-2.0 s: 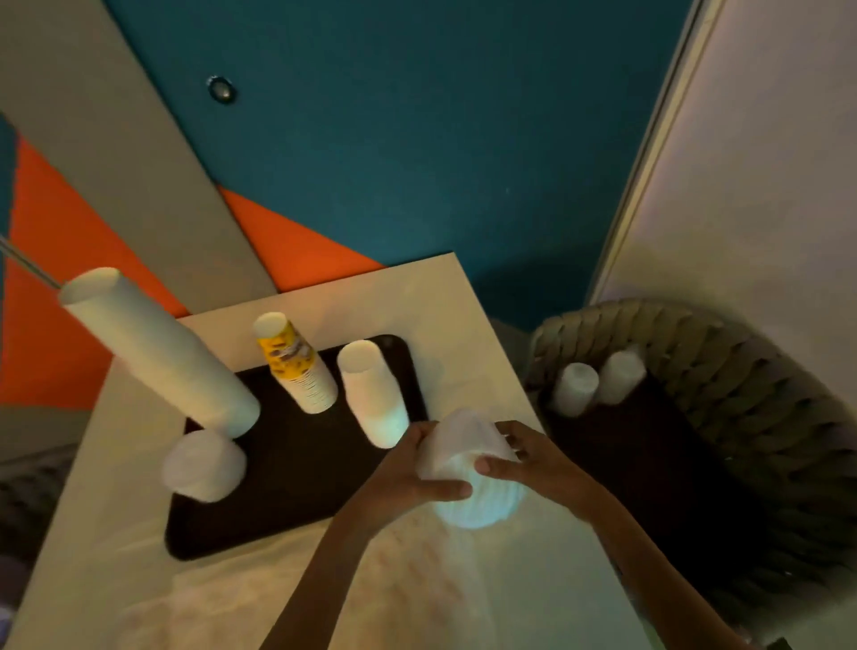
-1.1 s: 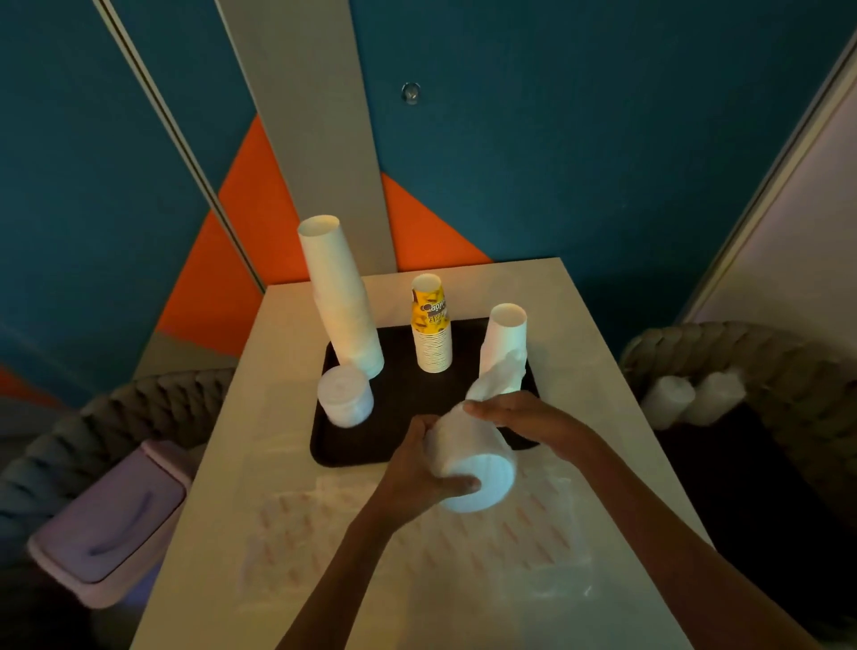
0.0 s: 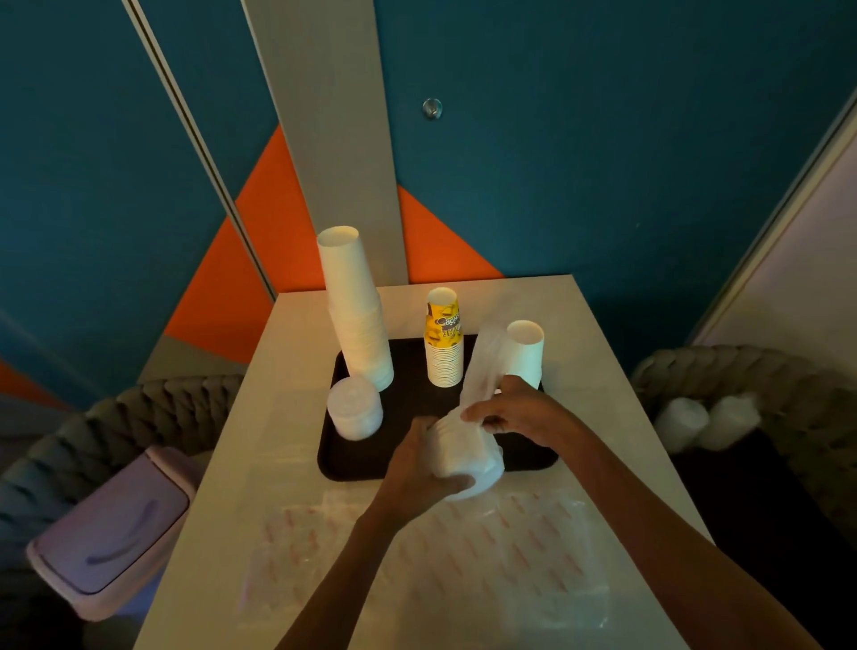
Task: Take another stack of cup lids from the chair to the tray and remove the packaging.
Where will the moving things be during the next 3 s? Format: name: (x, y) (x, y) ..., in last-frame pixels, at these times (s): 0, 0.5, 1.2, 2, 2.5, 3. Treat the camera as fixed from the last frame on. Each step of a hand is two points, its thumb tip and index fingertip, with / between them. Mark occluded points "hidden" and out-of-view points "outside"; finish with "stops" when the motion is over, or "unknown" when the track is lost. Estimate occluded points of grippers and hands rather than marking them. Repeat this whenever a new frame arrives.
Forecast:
stack of white cup lids in a clear plastic sleeve: (465, 453) (409, 451) (407, 387) (431, 386) (433, 366) (434, 364)
left hand: (477, 474)/(441, 415) (419, 467)/(386, 419) (414, 386)/(390, 366) (419, 369)/(412, 367) (403, 356)/(397, 359) (437, 338)/(403, 330)
right hand: (459, 416)/(469, 394) (495, 311)/(507, 312) (426, 355)/(413, 379) (439, 353)/(453, 356) (430, 353)/(456, 354) (445, 340)/(451, 344)

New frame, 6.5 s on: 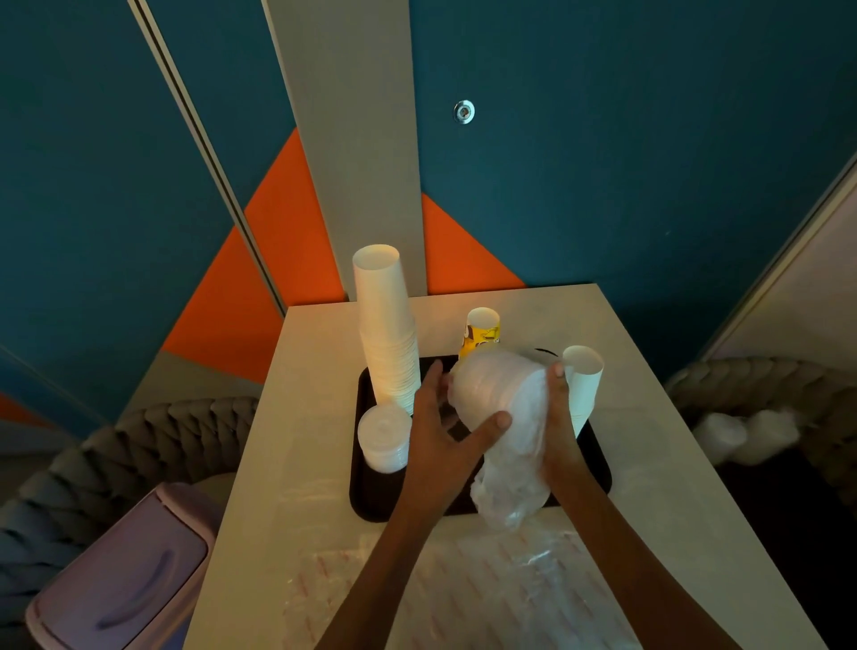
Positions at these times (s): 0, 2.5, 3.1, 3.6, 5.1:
stack of white cup lids in a clear plastic sleeve: (501, 399) (479, 439) (485, 426) (484, 433) (523, 464)
left hand: (515, 418)/(446, 362) (451, 414)/(446, 394) (473, 457)/(443, 394) (465, 420)/(461, 396) (524, 462)/(496, 415)
right hand: (546, 353)/(524, 365) (508, 404)/(477, 412) (501, 385)/(483, 384) (519, 414)/(473, 391) (568, 469)/(511, 428)

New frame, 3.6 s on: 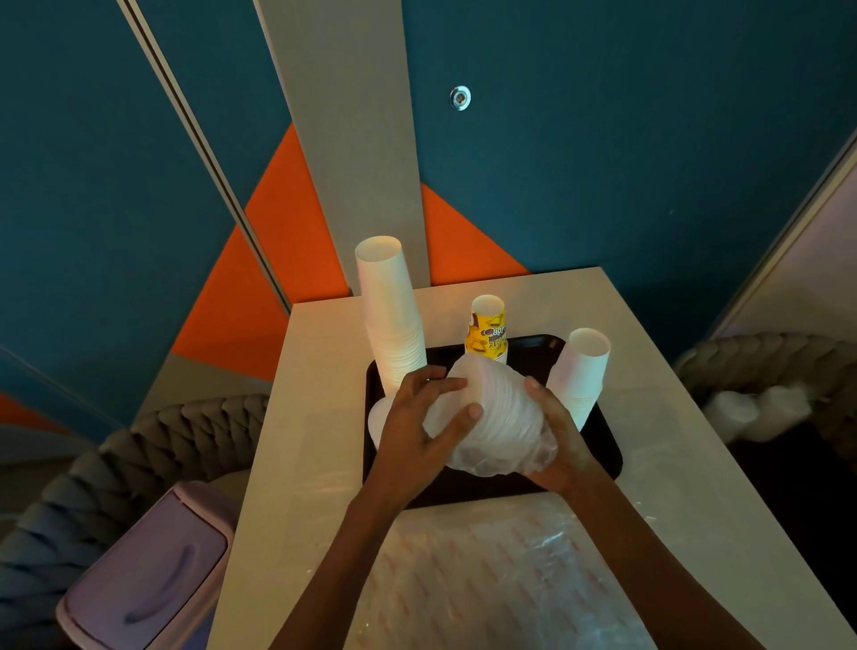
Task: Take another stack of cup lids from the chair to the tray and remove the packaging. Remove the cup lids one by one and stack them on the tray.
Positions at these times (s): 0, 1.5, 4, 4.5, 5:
stack of white cup lids in a clear plastic sleeve: (494, 417) (534, 446) hidden hidden (584, 463)
white plastic cup lid: hidden hidden (461, 439) (481, 451) (483, 451)
left hand: (474, 404)/(469, 382) (535, 444)/(505, 399) (449, 437)/(431, 438) (489, 455)/(446, 430) (501, 479)/(476, 418)
right hand: (528, 396)/(481, 377) (579, 448)/(521, 412) unknown

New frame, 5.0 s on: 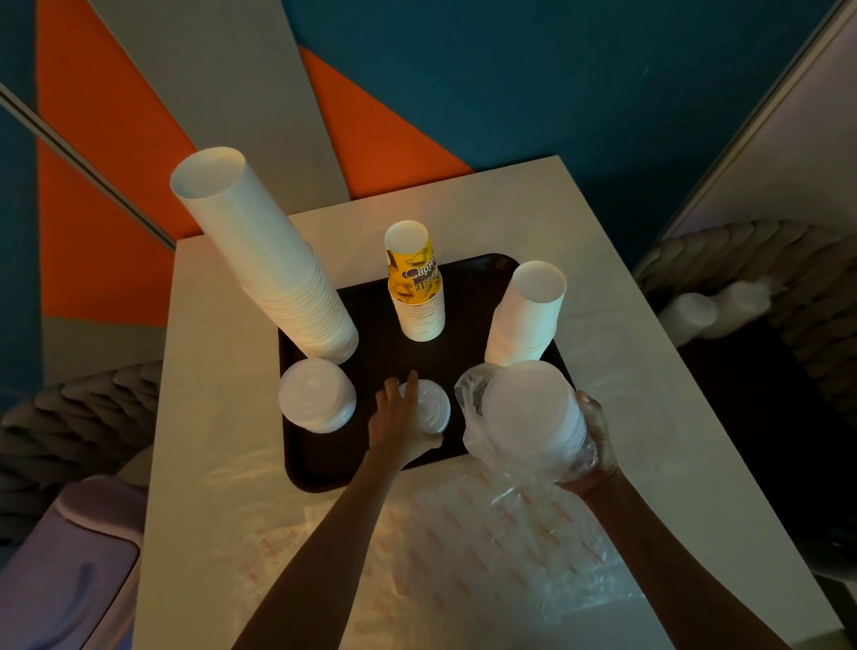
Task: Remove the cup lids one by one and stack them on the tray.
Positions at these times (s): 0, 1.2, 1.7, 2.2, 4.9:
stack of white cup lids in a clear plastic sleeve: (533, 420) (487, 438) (477, 442) (471, 448) hidden
white plastic cup lid: (422, 407) hidden (401, 400) (401, 400) hidden
left hand: (445, 434)/(413, 368) (501, 414)/(471, 330) (488, 460)/(459, 360) (489, 447)/(448, 366) (444, 392)/(399, 339)

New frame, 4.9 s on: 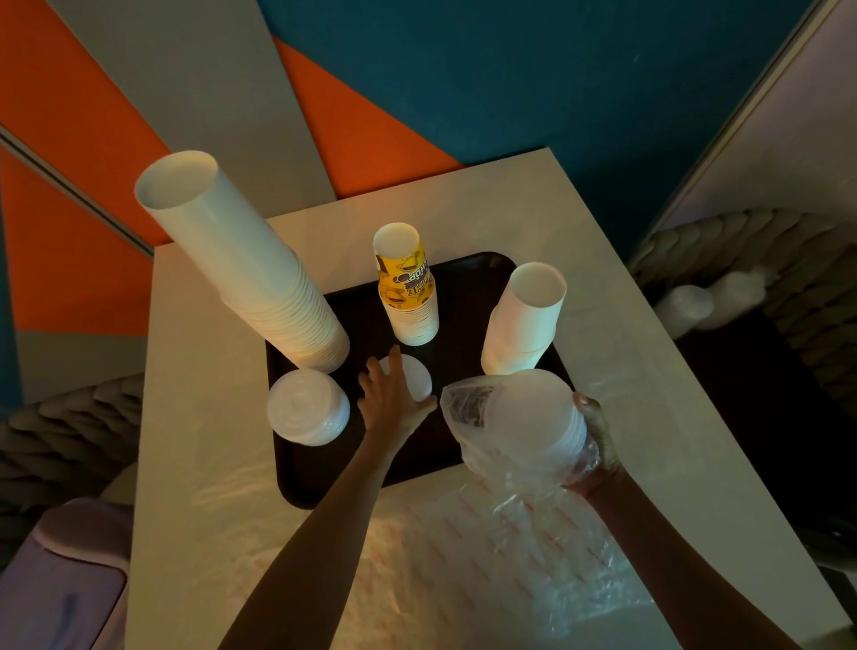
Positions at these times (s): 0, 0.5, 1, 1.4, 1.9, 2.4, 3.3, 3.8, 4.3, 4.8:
stack of white cup lids in a clear plastic sleeve: hidden hidden (535, 431) (535, 431) (533, 430) (499, 428) (491, 435) (496, 438) (505, 439) (525, 435)
white plastic cup lid: hidden hidden hidden hidden hidden hidden hidden hidden (447, 411) (385, 360)
left hand: (441, 397)/(392, 345) (436, 401)/(388, 344) (433, 402)/(384, 347) (427, 401)/(385, 351) (436, 399)/(384, 337) (513, 445)/(491, 351) (497, 435)/(464, 371) (492, 426)/(462, 383) (453, 395)/(420, 350) (367, 348)/(356, 333)

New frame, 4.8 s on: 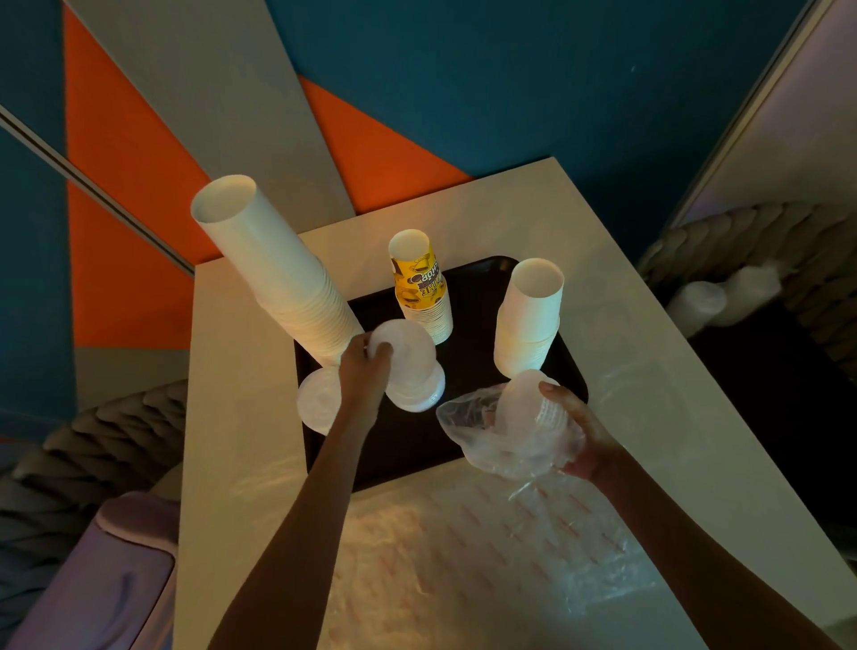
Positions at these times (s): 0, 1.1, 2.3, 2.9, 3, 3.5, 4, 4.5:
stack of white cup lids in a clear plastic sleeve: (532, 417) (528, 404) (530, 407) (531, 410) (531, 410) (521, 408) (495, 417) (496, 424)
white plastic cup lid: (402, 354) (415, 371) (417, 371) (417, 370) (417, 371) (411, 385) stops
left hand: (386, 344)/(375, 331) (441, 388)/(410, 331) (445, 395)/(408, 336) (445, 388)/(402, 337) (444, 389)/(404, 338) (445, 336)/(411, 301) (506, 421)/(477, 354) (489, 403)/(464, 360)
right hand: (543, 399)/(500, 387) (544, 387)/(505, 376) (548, 396)/(508, 381) (546, 395)/(506, 382) (545, 395)/(505, 382) (533, 391)/(496, 378) (485, 370)/(463, 388) (495, 406)/(465, 393)

